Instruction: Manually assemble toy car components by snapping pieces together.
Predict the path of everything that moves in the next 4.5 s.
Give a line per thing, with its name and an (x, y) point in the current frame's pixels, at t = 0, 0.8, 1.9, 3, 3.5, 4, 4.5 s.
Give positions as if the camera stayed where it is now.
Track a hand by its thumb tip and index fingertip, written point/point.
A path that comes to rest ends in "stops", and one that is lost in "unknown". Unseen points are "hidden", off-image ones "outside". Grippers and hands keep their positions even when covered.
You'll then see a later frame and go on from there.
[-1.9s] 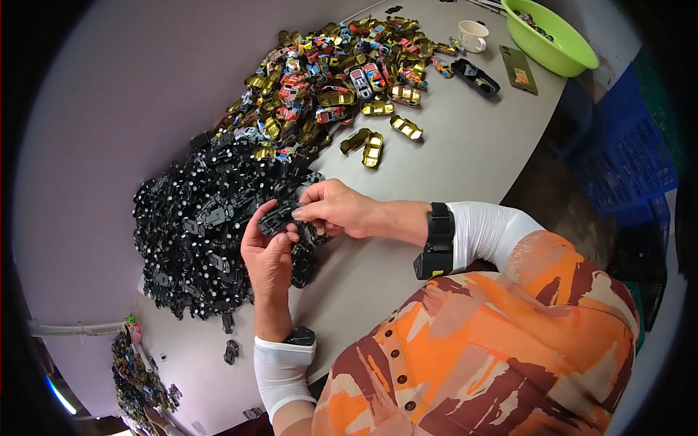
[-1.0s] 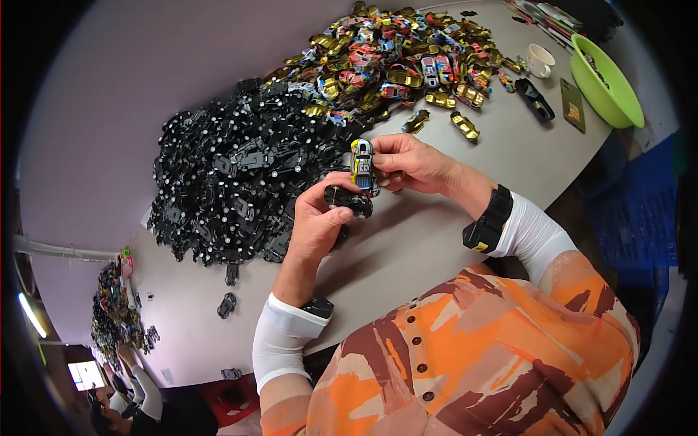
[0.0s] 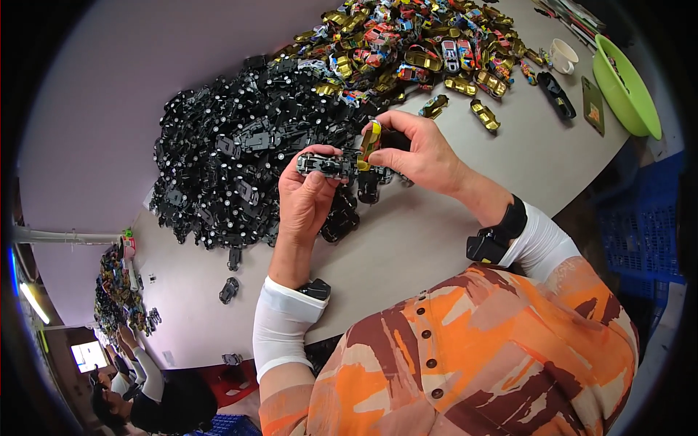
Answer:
black toy car chassis: (325, 166) (345, 172) (361, 174) (350, 178) stops
yellow, white and blue toy car shell: (370, 145) (351, 169) (368, 172) (358, 168) stops
left hand: (319, 172)/(328, 148) (360, 188)/(351, 157) (376, 173)/(362, 163) (348, 172)/(353, 162) (356, 180)/(361, 169) (352, 171)/(360, 168) (354, 174)/(356, 170)
right hand: (371, 157)/(370, 140) (371, 180)/(364, 162) (384, 184)/(374, 166) (374, 175)/(364, 175) (376, 173)/(366, 175) (371, 166)/(364, 171) (376, 162)/(357, 156)

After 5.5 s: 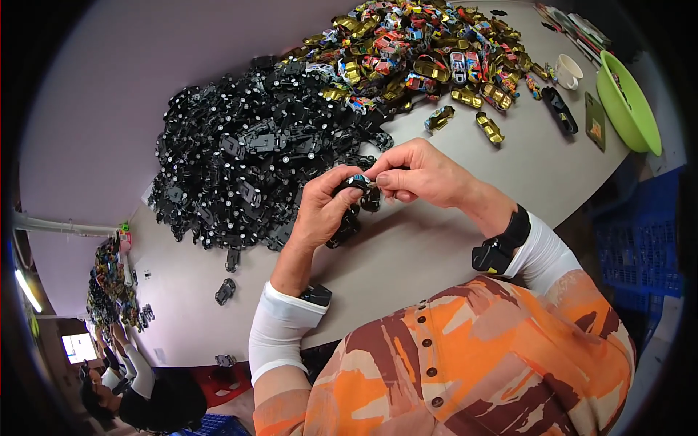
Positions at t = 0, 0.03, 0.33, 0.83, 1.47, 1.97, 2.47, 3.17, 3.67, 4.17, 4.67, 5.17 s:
black toy car chassis: (353, 186) (354, 186) (352, 184) (356, 182) (370, 244) hidden hidden hidden hidden hidden hidden hidden
yellow, white and blue toy car shell: (358, 179) (358, 179) (357, 177) (362, 175) (370, 246) hidden hidden hidden hidden hidden hidden hidden
left hand: (361, 191)/(364, 177) (360, 191)/(363, 177) (360, 188)/(363, 176) (362, 185)/(366, 178) (327, 173)/(326, 142) (308, 171)/(306, 135) (293, 286)/(272, 215) (202, 423)/(188, 410) unknown
right hand: (376, 180)/(369, 186) (376, 179)/(369, 185) (371, 178)/(366, 182) (372, 175)/(366, 173) (389, 247)/(379, 234) (409, 174)/(397, 168) (433, 310)/(362, 253) (668, 207)/(645, 184) unknown

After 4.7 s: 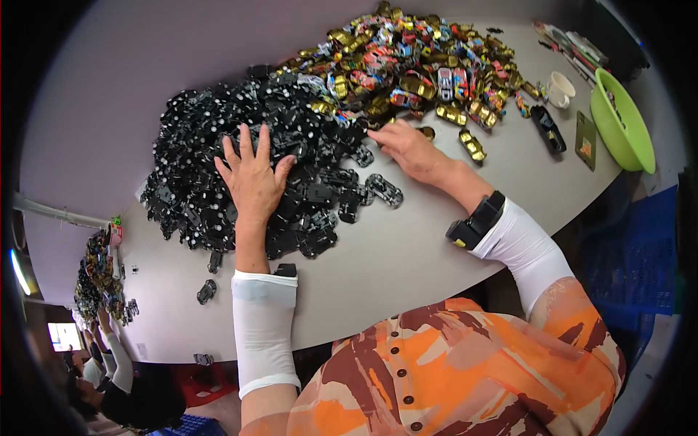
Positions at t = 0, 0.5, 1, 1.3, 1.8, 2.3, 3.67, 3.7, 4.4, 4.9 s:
left hand: (288, 156)/(265, 126) (293, 153)/(269, 126) (294, 149)/(264, 123) (289, 148)/(259, 125) (277, 143)/(254, 118) (254, 147)/(239, 122) (302, 168)/(269, 138) (303, 168)/(270, 138) (312, 170)/(284, 143) (311, 166)/(284, 140)
right hand: (384, 149)/(371, 136) (383, 153)/(370, 149) (382, 151)/(365, 148) (377, 150)/(362, 146) (378, 121)/(358, 114) (361, 131)/(342, 132) (397, 122)/(385, 114) (396, 122)/(389, 113) (406, 120)/(402, 119) (405, 122)/(400, 119)

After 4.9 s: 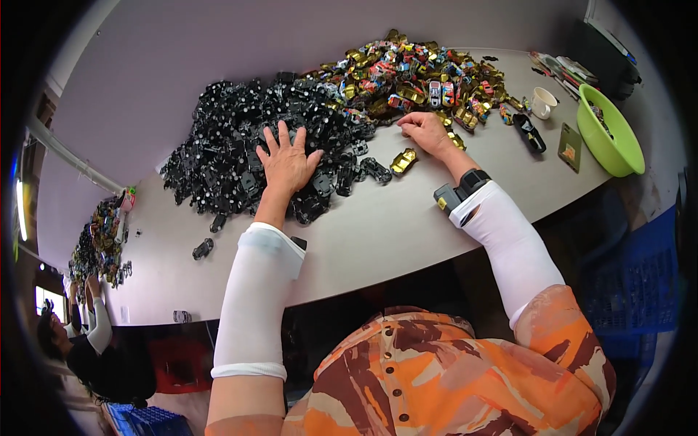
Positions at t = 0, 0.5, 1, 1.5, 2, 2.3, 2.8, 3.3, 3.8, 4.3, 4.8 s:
blue patterned toy car shell with gold inside: (404, 161) (404, 161) (402, 159) (401, 153) (394, 139) (397, 137) (395, 135) (395, 135) (406, 147) (414, 142) (339, 150)
black toy car chassis: (375, 171) (375, 171) (375, 171) (375, 171) (375, 171) (375, 171) (379, 169) (330, 172) (312, 151) (307, 157) (303, 159)
left hand: (318, 152)/(300, 129) (317, 155)/(301, 130) (317, 158)/(302, 133) (321, 154)/(303, 129) (316, 158)/(303, 136) (317, 157)/(308, 138) (301, 151)/(295, 128) (328, 179)/(331, 158) (320, 169)/(322, 150) (307, 164)/(317, 147) (303, 166)/(309, 149)
right hand: (402, 126)/(399, 124) (398, 137)/(395, 139) (417, 182)/(398, 155) (413, 167)/(409, 157) (399, 140)/(396, 140) (410, 139)/(409, 129) (386, 181)/(398, 166) (333, 165)/(344, 185) (415, 143)/(403, 136) (414, 146)/(427, 139) (340, 158)/(340, 146)

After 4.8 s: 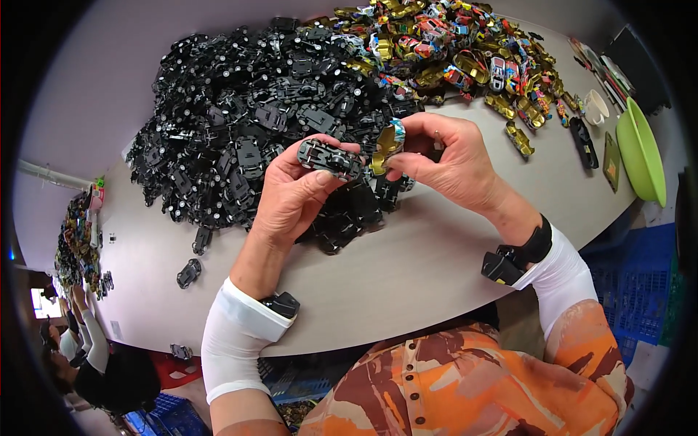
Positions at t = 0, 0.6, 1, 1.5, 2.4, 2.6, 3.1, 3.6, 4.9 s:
blue patterned toy car shell with gold inside: (387, 146) (385, 148) (381, 154) (362, 165) (369, 178) (367, 179) (366, 176) (349, 166) (362, 174)
black toy car chassis: (329, 159) (337, 163) (341, 164) (352, 166) (370, 181) (369, 181) (360, 184) (345, 170) (359, 179)
left hand: (331, 171)/(334, 138) (339, 175)/(339, 142) (344, 177)/(344, 147) (358, 186)/(358, 151) (372, 198)/(367, 159) (369, 195)/(364, 158) (358, 177)/(348, 161) (340, 170)/(348, 158) (357, 181)/(361, 167)
right hand: (392, 162)/(388, 139) (391, 163)/(387, 141) (386, 167)/(382, 148) (378, 187)/(379, 160) (389, 192)/(378, 175) (386, 197)/(376, 174) (378, 199)/(371, 180) (402, 167)/(396, 173) (384, 184)/(376, 187)

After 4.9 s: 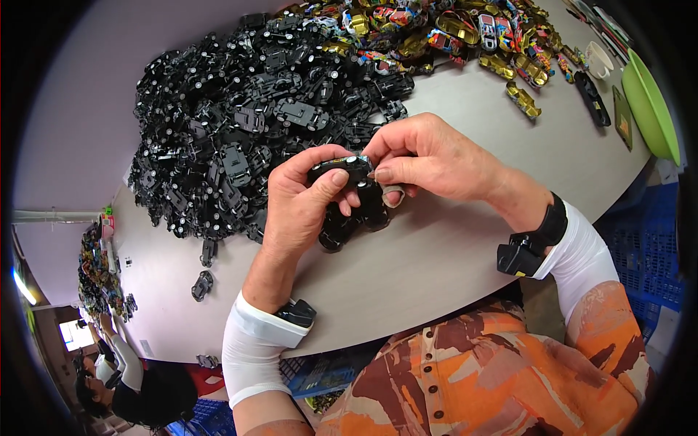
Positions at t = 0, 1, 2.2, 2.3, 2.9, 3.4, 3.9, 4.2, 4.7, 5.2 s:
blue patterned toy car shell with gold inside: (351, 162) (345, 153) (351, 162) (350, 163) (357, 163) (283, 315) stops
black toy car chassis: (341, 172) (337, 163) (345, 170) (344, 170) (353, 173) (286, 321) stops
black toy car chassis: hidden hidden hidden hidden hidden (335, 169) (347, 158) (282, 96) (365, 18) (369, 137)
left hand: (348, 170)/(352, 154) (349, 168)/(347, 153) (355, 178)/(354, 165) (354, 177)/(354, 164) (358, 173)/(359, 162) (310, 164)/(311, 140) (326, 179)/(324, 147) (285, 118)/(299, 78) (362, 37)/(388, 1) (372, 150)/(379, 118)
right hand: (376, 170)/(369, 175) (378, 156)/(362, 158) (380, 162)/(378, 170) (379, 162)/(377, 170) (382, 180)/(371, 150) (390, 212)/(382, 195) (379, 165)/(376, 148) (381, 187)/(381, 176) (450, 82)/(456, 78) (506, 91)/(517, 88)

